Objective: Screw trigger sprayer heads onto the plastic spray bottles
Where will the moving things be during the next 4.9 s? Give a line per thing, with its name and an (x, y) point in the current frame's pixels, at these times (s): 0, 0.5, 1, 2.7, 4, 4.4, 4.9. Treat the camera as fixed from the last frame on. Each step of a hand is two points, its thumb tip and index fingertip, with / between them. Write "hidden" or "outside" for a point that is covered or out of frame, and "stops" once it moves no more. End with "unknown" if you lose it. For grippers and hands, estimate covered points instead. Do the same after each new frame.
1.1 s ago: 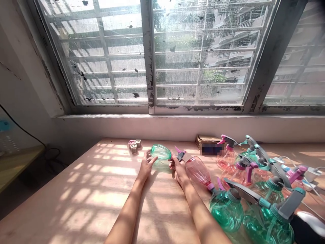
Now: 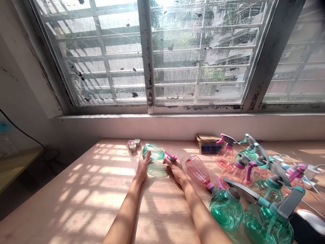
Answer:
slim green plastic spray bottle: (153, 152) (149, 155) (156, 156) (180, 166) stops
pink and grey trigger sprayer head: (171, 157) (164, 163) (173, 158) (179, 149) stops
left hand: (149, 151)/(150, 148) (146, 149)/(146, 147) (152, 154)/(153, 152) (174, 178)/(171, 169) (158, 173)/(154, 164) (158, 167)/(155, 159) (160, 170)/(156, 162)
right hand: (164, 158)/(164, 159) (159, 161)/(158, 164) (169, 156)/(167, 156) (161, 179)/(162, 171) (160, 196)/(159, 184) (160, 194)/(160, 181) (162, 196)/(162, 183)

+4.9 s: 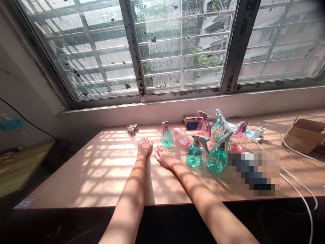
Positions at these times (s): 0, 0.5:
left hand: (153, 145)/(150, 140) (154, 170)/(152, 161)
right hand: (154, 158)/(154, 151) (163, 171)/(163, 161)

